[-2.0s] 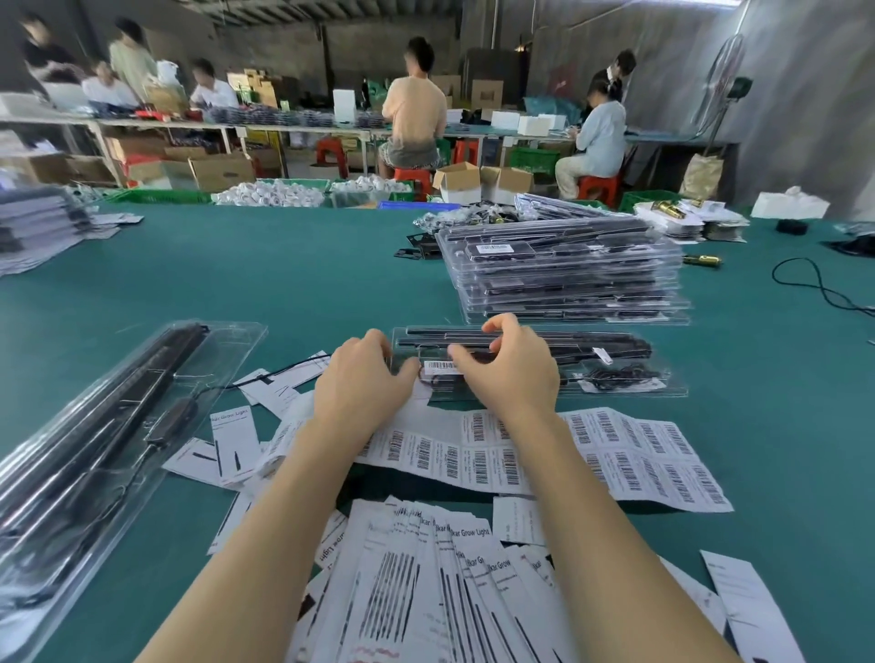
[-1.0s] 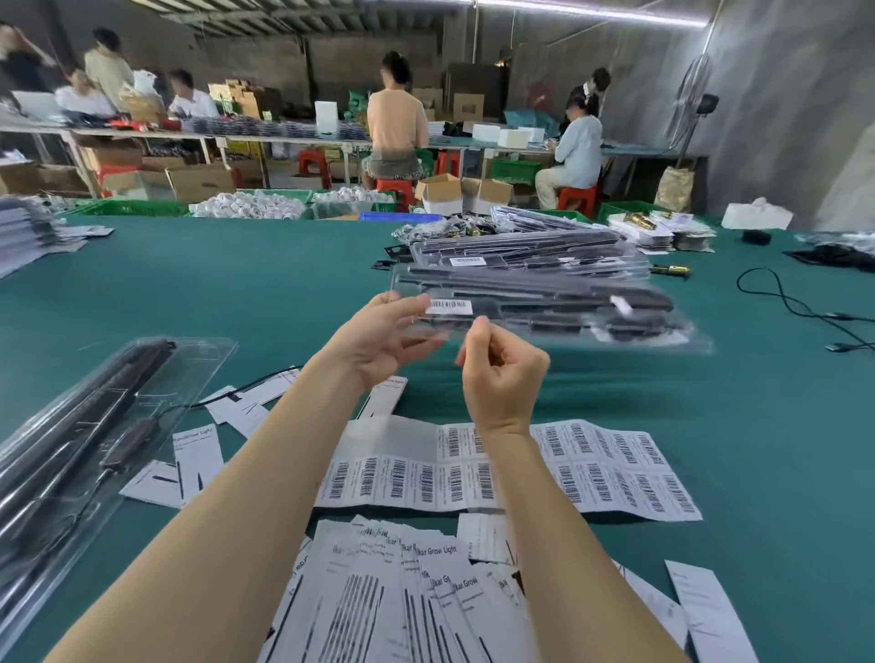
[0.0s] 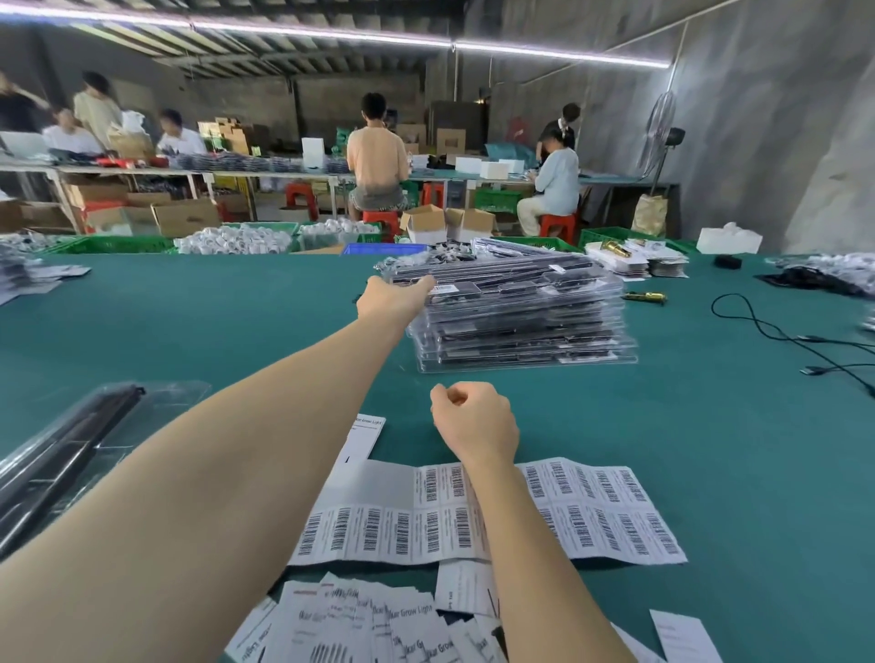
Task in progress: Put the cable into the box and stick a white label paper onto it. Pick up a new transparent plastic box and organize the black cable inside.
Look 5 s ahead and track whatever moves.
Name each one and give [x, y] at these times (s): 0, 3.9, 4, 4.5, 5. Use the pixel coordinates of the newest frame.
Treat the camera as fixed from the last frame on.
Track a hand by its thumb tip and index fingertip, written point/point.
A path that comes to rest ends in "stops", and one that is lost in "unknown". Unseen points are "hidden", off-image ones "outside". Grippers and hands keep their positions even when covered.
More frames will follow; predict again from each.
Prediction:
clear plastic box with black rods: [82, 444] [203, 396] [303, 367] [463, 425] [442, 340]
left hand: [431, 273]/[386, 286] [340, 435]/[319, 418] [333, 435]/[333, 447] [338, 406]/[329, 426] [380, 425]/[363, 437]
right hand: [443, 383]/[443, 412] [275, 349]/[275, 351] [355, 316]/[345, 320] [501, 373]/[495, 356] [433, 293]/[408, 238]

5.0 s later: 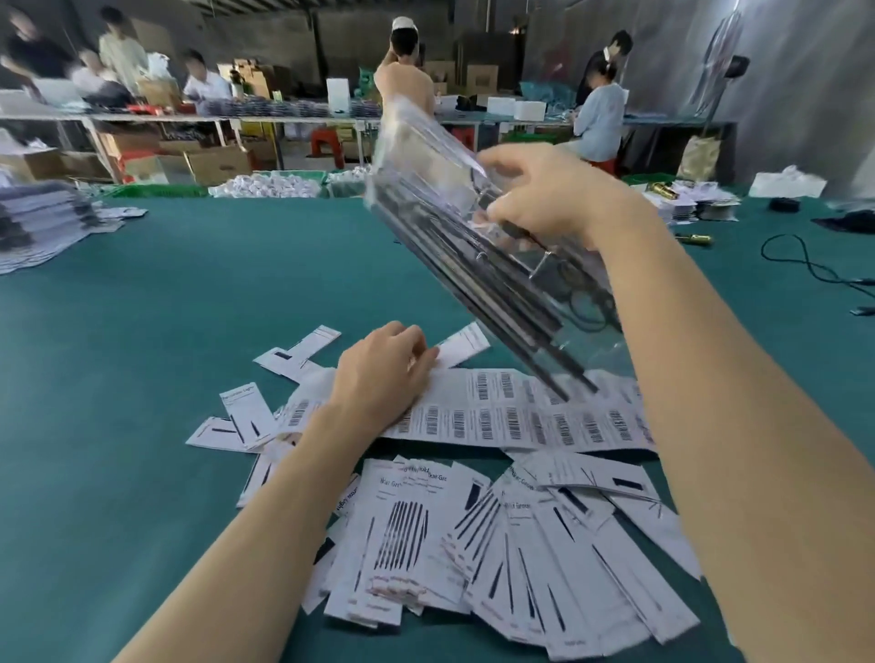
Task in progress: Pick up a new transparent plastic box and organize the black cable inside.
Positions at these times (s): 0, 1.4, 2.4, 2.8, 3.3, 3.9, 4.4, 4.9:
clear plastic box with black rods: [499, 260] [511, 370] [506, 374] [511, 375] [523, 385] stops
black cable: hidden [452, 318] [480, 253] [459, 249] [450, 259] [422, 271] [419, 270] [414, 261]
white label paper: [459, 346] hidden [422, 325] [435, 325] [443, 341] stops
left hand: [436, 343]/[419, 354] [403, 365]/[391, 359] [407, 384]/[387, 369] [413, 392]/[380, 373] [404, 264]/[392, 247] [434, 279]/[425, 269] [415, 283]/[427, 264] [417, 264]/[413, 254]
right hand: [493, 215]/[468, 161] [441, 306]/[441, 311] [467, 218]/[472, 230] [444, 259]/[455, 256] [437, 230]/[419, 230] [437, 264]/[435, 243] [428, 256]/[414, 247] [433, 222]/[430, 221]

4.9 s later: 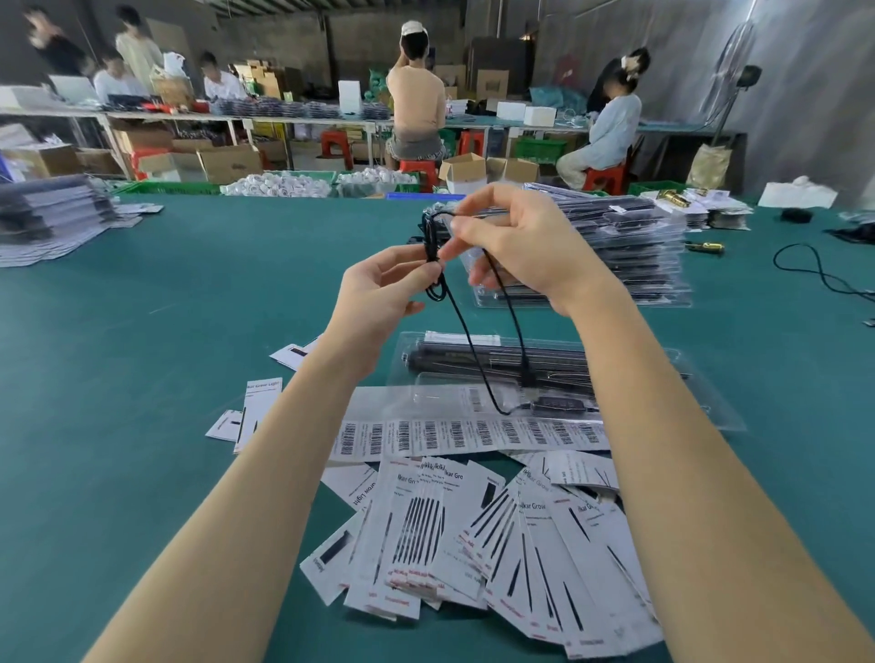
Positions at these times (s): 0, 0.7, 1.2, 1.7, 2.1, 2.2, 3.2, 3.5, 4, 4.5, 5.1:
black cable: [435, 260] [449, 268] [433, 265] [436, 256] [439, 261] [439, 261] [438, 266] [447, 269] [430, 260] [474, 344] [474, 294]
left hand: [437, 263]/[433, 253] [459, 275]/[475, 267] [439, 264]/[448, 260] [438, 261]/[454, 247] [442, 267]/[455, 257] [442, 266]/[448, 261] [447, 272]/[455, 259] [452, 273]/[454, 262] [431, 268]/[430, 261] [455, 347]/[465, 336] [466, 299]/[464, 298]
right hand: [455, 221]/[452, 220] [450, 251]/[457, 251] [456, 265]/[455, 285] [445, 336]/[431, 347] [470, 258]/[484, 254] [480, 238]/[490, 243] [448, 270]/[450, 256] [454, 272]/[466, 267] [461, 331]/[454, 335] [478, 317]/[469, 314] [472, 337]/[473, 327]

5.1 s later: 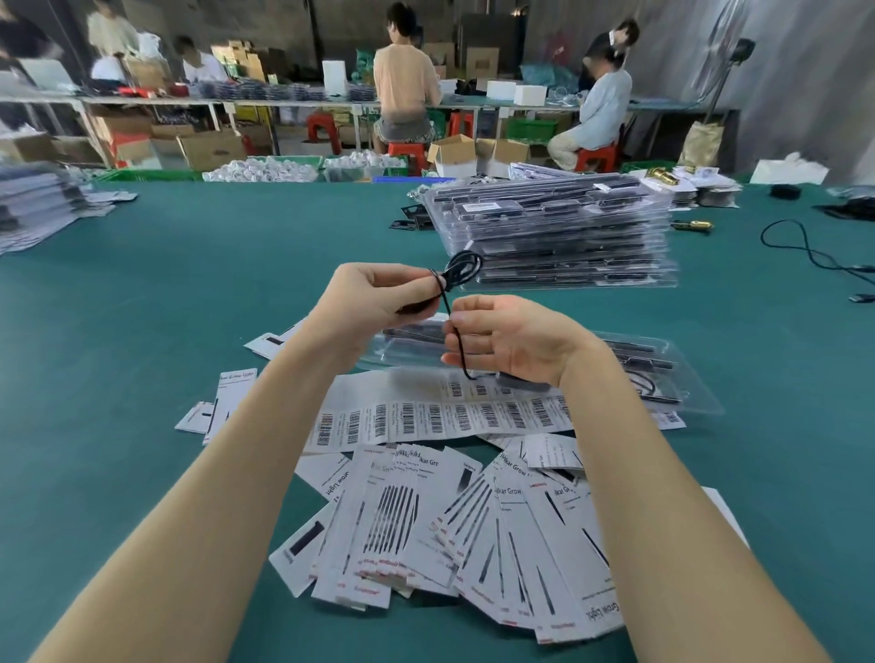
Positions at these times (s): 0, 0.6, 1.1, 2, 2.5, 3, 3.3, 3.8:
clear plastic box with black rods: [554, 383] [554, 383] [554, 383] [554, 383] [554, 383] [554, 383] [624, 368] [597, 362]
black cable: [448, 278] [443, 366] [433, 339] [457, 312] [449, 335] [466, 346] [450, 357] [445, 366]
left hand: [440, 283]/[438, 282] [430, 364]/[438, 355] [406, 304]/[412, 306] [447, 314]/[446, 307] [433, 307]/[437, 321] [447, 356]/[469, 330] [439, 361]/[454, 339] [429, 370]/[440, 356]
right hand: [447, 322]/[449, 312] [438, 355]/[439, 331] [449, 331]/[444, 309] [463, 323]/[456, 294] [456, 319]/[457, 325] [472, 322]/[471, 337] [475, 377]/[479, 363] [477, 375]/[480, 381]

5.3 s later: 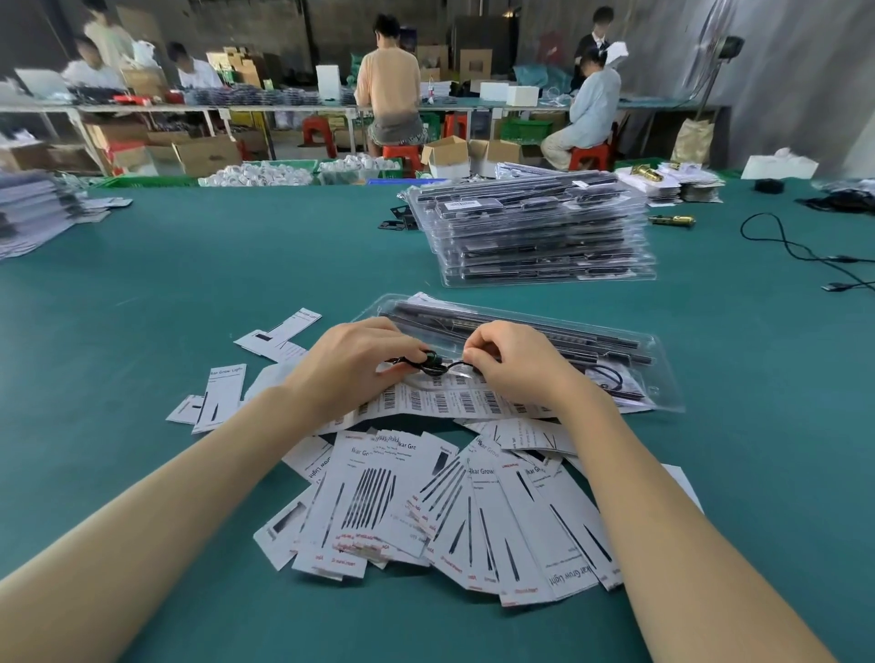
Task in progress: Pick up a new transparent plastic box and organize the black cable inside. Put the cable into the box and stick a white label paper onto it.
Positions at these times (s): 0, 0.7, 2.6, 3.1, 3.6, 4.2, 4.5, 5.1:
clear plastic box with black rods: [554, 347] [552, 346] [522, 338] [525, 338] [528, 338] [568, 340] [533, 326] [543, 329]
black cable: [432, 364] [436, 360] hidden hidden hidden hidden [439, 345] [431, 345]
white label paper: [271, 347] [271, 347] [271, 347] [254, 331] [374, 265] [433, 328] [435, 330] [425, 323]
left hand: [415, 371]/[424, 357] [416, 359]/[428, 340] [422, 368]/[425, 353] unknown
right hand: [466, 348]/[462, 355] [465, 346]/[462, 352] [332, 311]/[327, 316] [280, 337]/[281, 332] [391, 273]/[392, 269] [458, 333]/[454, 331] [467, 338]/[461, 334] [458, 330]/[451, 330]

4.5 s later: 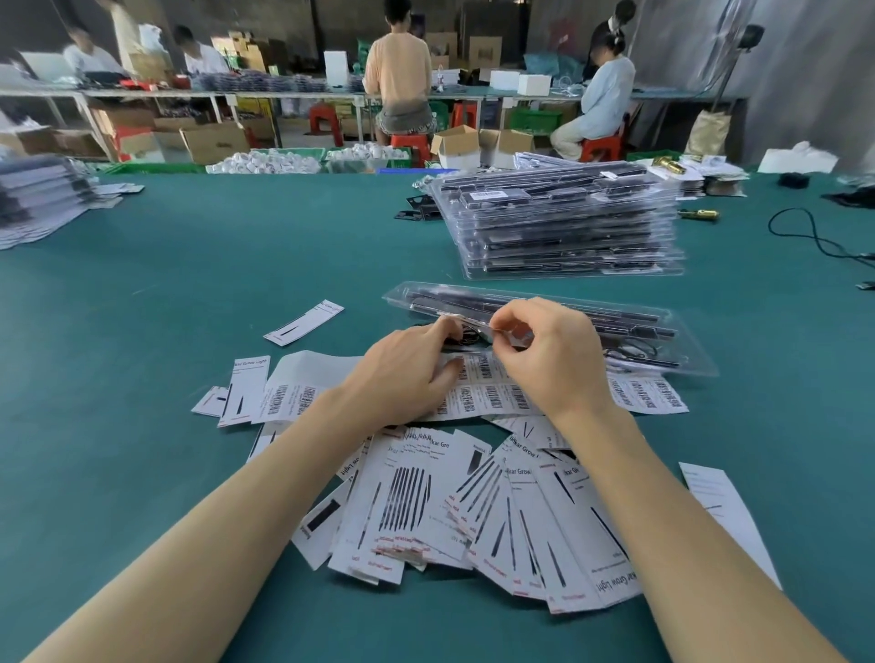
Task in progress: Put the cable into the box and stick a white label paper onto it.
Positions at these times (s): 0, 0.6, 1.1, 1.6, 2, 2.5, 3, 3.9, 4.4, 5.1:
clear plastic box with black rods: [567, 321] [578, 325] [559, 326] [545, 326] [545, 327] stops
black cable: [468, 339] [459, 339] hidden hidden hidden [429, 340] [432, 346] [434, 346] [450, 348] hidden
white label paper: [468, 324] [458, 317] [435, 324] [446, 324] [449, 323] [445, 325] [452, 327] [454, 330] [453, 331] [463, 327]
left hand: [458, 356]/[457, 331] [466, 362]/[457, 323] [461, 356]/[459, 358] [447, 357]/[457, 365] [443, 357]/[465, 357] [392, 332]/[409, 321] [407, 345]/[429, 334] [419, 343]/[412, 318] [425, 338]/[431, 311] [453, 353]/[468, 319]
right hand: [499, 332]/[493, 329] [490, 324]/[482, 325] [467, 318]/[458, 324] [451, 372]/[452, 318] [444, 372]/[455, 316] [443, 369]/[448, 315] [440, 375]/[443, 319] [441, 376]/[443, 324] [437, 378]/[441, 323] [452, 370]/[471, 325]

